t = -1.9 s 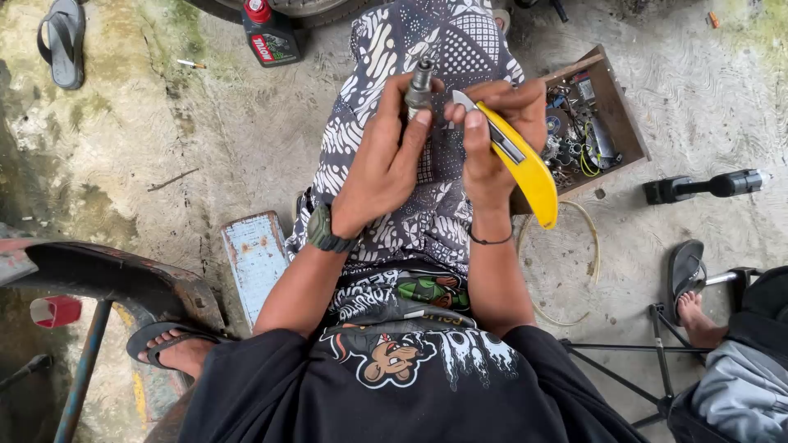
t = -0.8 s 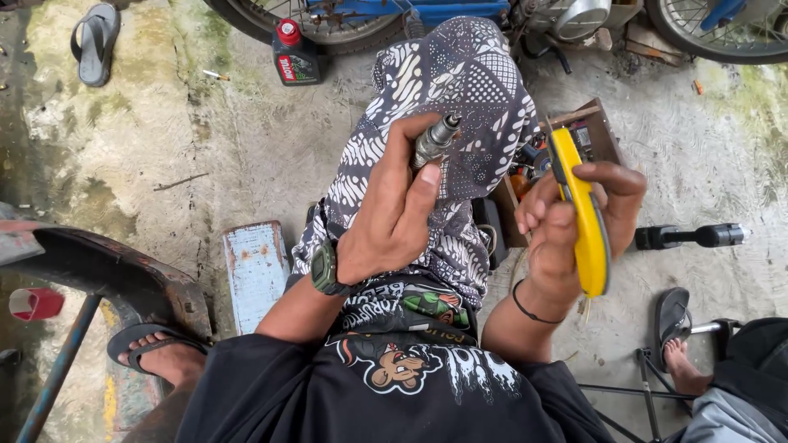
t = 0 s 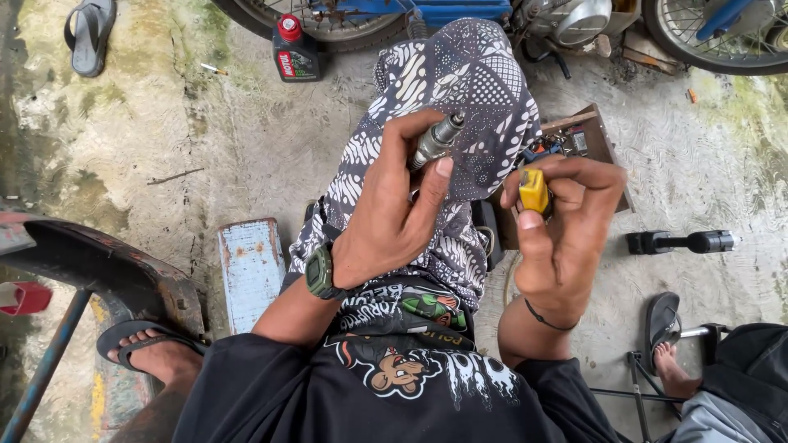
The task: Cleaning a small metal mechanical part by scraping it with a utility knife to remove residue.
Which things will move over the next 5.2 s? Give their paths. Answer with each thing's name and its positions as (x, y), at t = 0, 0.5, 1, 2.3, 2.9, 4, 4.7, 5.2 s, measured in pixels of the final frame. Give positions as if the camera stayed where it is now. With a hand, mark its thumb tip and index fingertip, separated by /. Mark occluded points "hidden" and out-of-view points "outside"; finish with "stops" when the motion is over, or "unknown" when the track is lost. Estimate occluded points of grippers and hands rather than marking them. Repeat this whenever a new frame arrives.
metal spark plug: (437, 140) (445, 154) (444, 162) (439, 165) (433, 172) (430, 180) (437, 179) (434, 188)
yellow utility knife: (533, 193) (501, 188) (497, 188) (484, 189) (484, 191) (479, 196) stops
left hand: (445, 162)/(440, 121) (448, 176)/(456, 135) (447, 183)/(453, 144) (437, 198)/(453, 145) (443, 201)/(445, 157) (445, 207)/(438, 163) (443, 206)/(436, 154) (452, 212)/(441, 168)
right hand: (530, 208)/(552, 179) (477, 204)/(479, 162) (471, 200)/(475, 162) (453, 197)/(458, 162) (455, 197)/(459, 171) (451, 201)/(454, 175) (448, 201)/(453, 172) (451, 210)/(451, 178)

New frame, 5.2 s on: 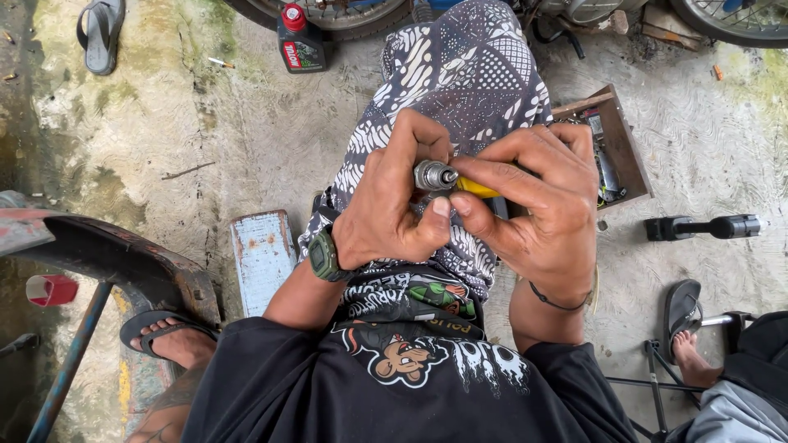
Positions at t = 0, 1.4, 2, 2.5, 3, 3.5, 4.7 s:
metal spark plug: (433, 176) (442, 162) (454, 178) (452, 170) (461, 173) (453, 163) (467, 158)
yellow utility knife: (480, 188) (501, 148) (548, 192) (522, 207) (506, 195) (517, 187) (552, 152)
left hand: (451, 200)/(441, 155) (466, 190)/(451, 156) (461, 195)/(470, 167) (445, 181)/(466, 159) (450, 183)/(462, 158) (445, 180)/(461, 147) (468, 190)/(472, 147)
right hand: (450, 198)/(451, 164) (472, 150)/(465, 121) (533, 201)/(523, 169) (484, 208)/(496, 181) (468, 199)/(489, 174) (480, 194)/(495, 161) (463, 157)/(492, 146)

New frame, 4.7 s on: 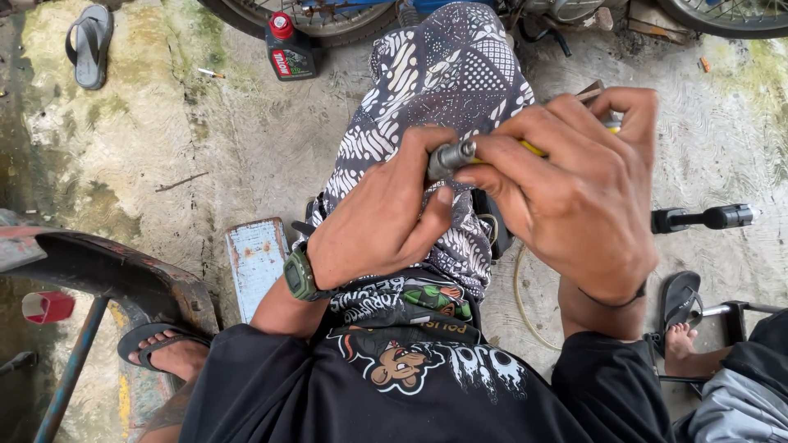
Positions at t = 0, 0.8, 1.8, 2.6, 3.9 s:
yellow utility knife: (532, 148) (505, 172) (489, 160) (495, 161) (496, 160)
left hand: (451, 189)/(455, 146) (441, 185)/(453, 140) (441, 186)/(454, 135) (439, 180)/(450, 127) (443, 179)/(457, 125)
right hand: (445, 156)/(474, 145) (471, 173)/(492, 152) (465, 160)/(493, 159) (469, 171)/(489, 148) (456, 165)/(499, 148)

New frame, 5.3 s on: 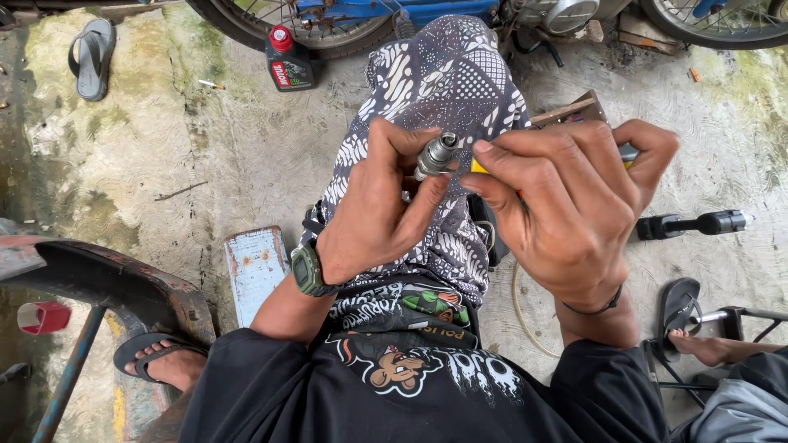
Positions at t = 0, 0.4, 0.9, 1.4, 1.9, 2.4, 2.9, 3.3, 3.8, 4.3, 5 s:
metal spark plug: (436, 155) (436, 152) (433, 153) (443, 144) (442, 144) (448, 152) (430, 141) (423, 129) (432, 122) (438, 136) (434, 138)
yellow utility knife: (483, 166) (621, 123) (500, 166) (488, 157) (628, 163) (504, 161) (497, 166) (488, 145) (592, 127) (613, 137) (634, 145)
left hand: (442, 175)/(427, 141) (443, 169)/(424, 154) (442, 162)/(429, 138) (441, 169)/(460, 118) (439, 170)/(444, 122) (441, 171)/(450, 135) (441, 160)/(417, 142) (434, 140)/(443, 122) (440, 142)/(445, 112) (439, 160)/(452, 119) (440, 163)/(448, 119)
right hand: (455, 172)/(480, 155) (439, 150)/(472, 142) (466, 172)/(483, 147) (454, 163)/(489, 147) (448, 158)/(479, 150) (471, 158)/(507, 150) (466, 174)/(494, 154) (455, 151)/(471, 127) (445, 128)/(464, 122) (449, 129)/(471, 134) (439, 138)/(471, 130)

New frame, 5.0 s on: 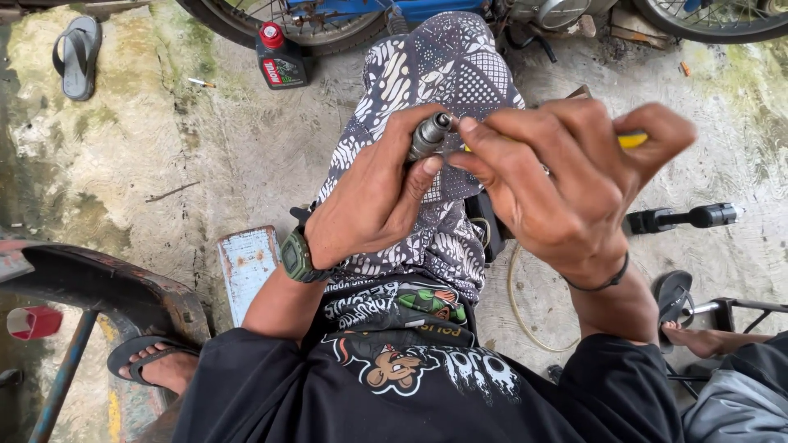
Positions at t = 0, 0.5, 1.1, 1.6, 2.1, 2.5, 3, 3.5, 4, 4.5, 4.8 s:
metal spark plug: (428, 135) (435, 145) (434, 143) (435, 140) (439, 139) (442, 145) (432, 135) (443, 144) (436, 140) (426, 118) (425, 116)
yellow utility knife: (629, 141) (619, 123) (629, 129) (628, 154) (628, 139) (629, 101) (591, 153) (629, 98) (636, 135) (502, 128) (483, 127)
left hand: (435, 162)/(442, 117) (437, 168)/(447, 126) (440, 170)/(445, 123) (436, 168)/(441, 120) (440, 167)/(442, 118) (443, 174)/(451, 128) (435, 163)/(435, 118) (444, 172)/(449, 128) (437, 167)/(446, 124) (427, 138)/(436, 105) (428, 131)/(440, 107)
right hand: (433, 136)/(466, 128) (435, 135)/(476, 142) (439, 139)/(477, 141) (427, 161)/(471, 143) (435, 152)/(472, 136) (446, 149)/(476, 144) (428, 160)/(471, 135) (447, 152)/(477, 140) (438, 146)/(474, 141) (487, 138)/(476, 106) (460, 129)/(467, 112)

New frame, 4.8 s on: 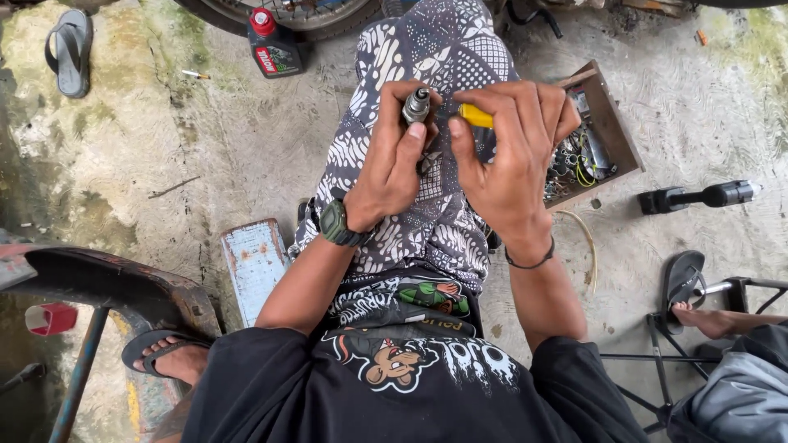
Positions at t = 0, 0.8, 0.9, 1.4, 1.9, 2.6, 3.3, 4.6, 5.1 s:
metal spark plug: (416, 106) (413, 106) (412, 110) (390, 107) (400, 108) (431, 168) (442, 178) (446, 185) (444, 185)
yellow utility knife: (478, 117) (451, 162) (451, 160) (483, 160) (516, 133) (545, 223) (568, 224) (572, 239) (570, 239)
left hand: (420, 123)/(432, 96) (430, 120)/(434, 112) (431, 116)/(434, 117) (417, 109)/(422, 115) (393, 107)/(413, 109) (422, 182)/(427, 166) (432, 195)/(438, 177) (437, 203)/(442, 179) (433, 203)/(438, 178)
right hand: (452, 120)/(461, 100) (438, 126)/(459, 126) (437, 126)/(459, 124) (452, 158)/(448, 110) (453, 117)/(443, 106) (461, 188)/(488, 180) (467, 186)/(502, 179) (468, 197)/(506, 190) (469, 197)/(508, 190)

